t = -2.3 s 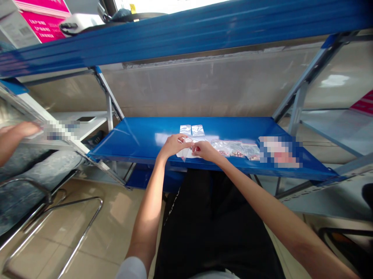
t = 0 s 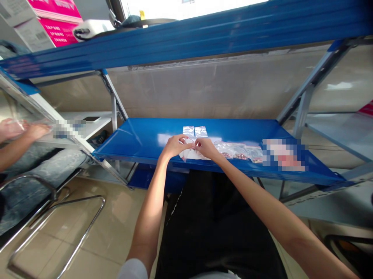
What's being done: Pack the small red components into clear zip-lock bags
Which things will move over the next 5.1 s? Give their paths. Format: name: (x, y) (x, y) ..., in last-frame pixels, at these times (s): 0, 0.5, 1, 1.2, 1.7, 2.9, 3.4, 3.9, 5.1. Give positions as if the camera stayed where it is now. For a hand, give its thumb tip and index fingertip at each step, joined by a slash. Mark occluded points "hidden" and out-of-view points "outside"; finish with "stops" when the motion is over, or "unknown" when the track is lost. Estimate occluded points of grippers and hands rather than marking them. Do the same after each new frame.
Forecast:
clear zip-lock bag: (184, 153) (183, 152) (184, 153) (183, 154) (194, 157) (217, 166) (217, 167) (220, 165) (223, 166)
left hand: (195, 145)/(189, 139) (193, 145)/(188, 140) (193, 145)/(188, 140) (194, 146)/(189, 141) (207, 153)/(202, 144) (211, 152)/(209, 154) (209, 154)/(209, 156) (213, 156)/(213, 159) (219, 158)/(222, 159)
right hand: (196, 146)/(195, 147) (194, 148)/(195, 148) (195, 148)/(196, 149) (196, 145)/(199, 148) (203, 145)/(203, 144) (222, 155)/(222, 157) (221, 156)/(222, 159) (222, 156)/(223, 159) (223, 158)/(220, 161)

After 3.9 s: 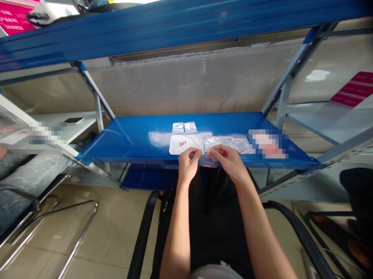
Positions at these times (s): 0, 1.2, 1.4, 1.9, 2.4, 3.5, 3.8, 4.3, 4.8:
clear zip-lock bag: (207, 160) (210, 160) (211, 160) (226, 152) (231, 141) (227, 143) stops
clear zip-lock bag: (190, 127) (190, 127) (190, 127) (190, 127) (190, 127) (190, 127) (193, 129) (195, 131) (199, 154)
left hand: (201, 151)/(202, 154) (206, 153)/(210, 153) (207, 151)/(204, 144) (219, 154)/(218, 148) (223, 140)/(226, 136) (191, 130)/(189, 130) (190, 128)/(189, 129) (192, 134)/(192, 128) (194, 151)/(192, 144)
right hand: (209, 150)/(210, 153) (210, 152)/(208, 156) (213, 156)/(210, 151) (231, 150)/(234, 145) (236, 138)/(233, 133) unknown

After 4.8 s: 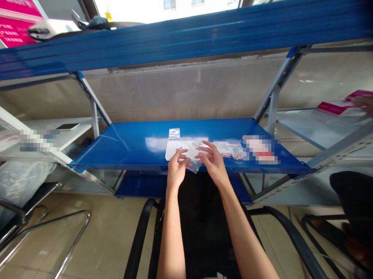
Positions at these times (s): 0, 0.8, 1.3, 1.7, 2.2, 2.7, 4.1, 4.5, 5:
clear zip-lock bag: (194, 160) (186, 162) (181, 161) (167, 155) (165, 151) (169, 152) (168, 157) (168, 156) (165, 157)
left hand: (190, 157)/(188, 150) (193, 165)/(186, 148) (188, 164)/(182, 150) (174, 158)/(169, 150) (173, 153)/(169, 145) (182, 150)/(177, 143) (181, 150)/(175, 145) (181, 149)/(174, 146) (178, 148)/(172, 146)
right hand: (198, 154)/(201, 143) (189, 156)/(192, 162) (187, 157)/(187, 162) (185, 144)/(182, 144) (183, 144)/(182, 146) (177, 142)/(175, 146) (176, 141)/(178, 145) (180, 140)/(179, 141) (182, 150)/(180, 152)

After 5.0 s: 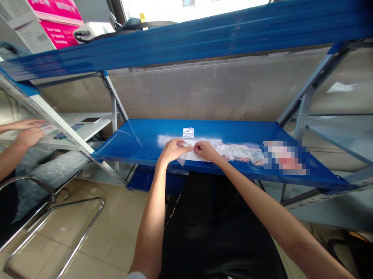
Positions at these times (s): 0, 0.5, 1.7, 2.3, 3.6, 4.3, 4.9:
clear zip-lock bag: (182, 156) (189, 159) (212, 168) (216, 168) (253, 159) (265, 153) (253, 154)
left hand: (194, 148)/(187, 145) (203, 156)/(197, 147) (208, 157)/(205, 157) (211, 158)/(209, 160) (241, 149)/(243, 148) (251, 145)/(255, 142) (186, 135)/(184, 134)
right hand: (196, 150)/(194, 152) (197, 145)/(198, 150) (214, 157)/(217, 160) (217, 158)/(217, 159) (247, 158)/(247, 158) (263, 151)/(266, 145) (198, 138)/(191, 135)

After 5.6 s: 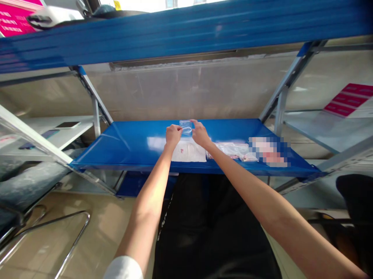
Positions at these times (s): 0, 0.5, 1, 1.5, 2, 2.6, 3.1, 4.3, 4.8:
clear zip-lock bag: (186, 128) (197, 160) (198, 166) (192, 167) (188, 166) (188, 167) (185, 166) (176, 159) (181, 160)
left hand: (183, 131)/(184, 131) (193, 162)/(193, 155) (198, 171)/(193, 159) (198, 168)/(191, 153) (195, 168)/(188, 154) (194, 169)/(188, 155) (191, 167)/(187, 156) (181, 159)/(178, 149) (188, 155)/(186, 150)
right hand: (194, 130)/(191, 122) (202, 153)/(204, 150) (204, 157)/(205, 163) (195, 160)/(194, 166) (193, 161)/(190, 167) (192, 162)/(190, 168) (190, 163)/(190, 172) (186, 147)/(184, 150) (183, 147)/(181, 151)

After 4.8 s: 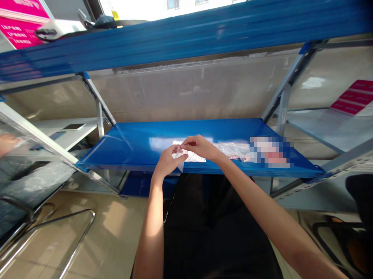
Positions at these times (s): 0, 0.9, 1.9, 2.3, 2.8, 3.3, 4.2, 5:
clear zip-lock bag: (180, 160) (174, 163) (175, 163) (174, 162) (172, 162) (181, 163) (200, 173) (206, 168)
left hand: (187, 155)/(185, 149) (181, 155)/(176, 150) (183, 156)/(177, 150) (181, 155)/(177, 150) (180, 155)/(176, 151) (191, 159)/(187, 150) (208, 168)/(204, 154) (204, 160)/(201, 162)
right hand: (181, 147)/(180, 150) (186, 147)/(184, 148) (187, 150)/(186, 149) (184, 150)/(182, 147) (183, 148)/(180, 149) (185, 150)/(186, 154) (203, 171)/(207, 172) (212, 162)/(216, 163)

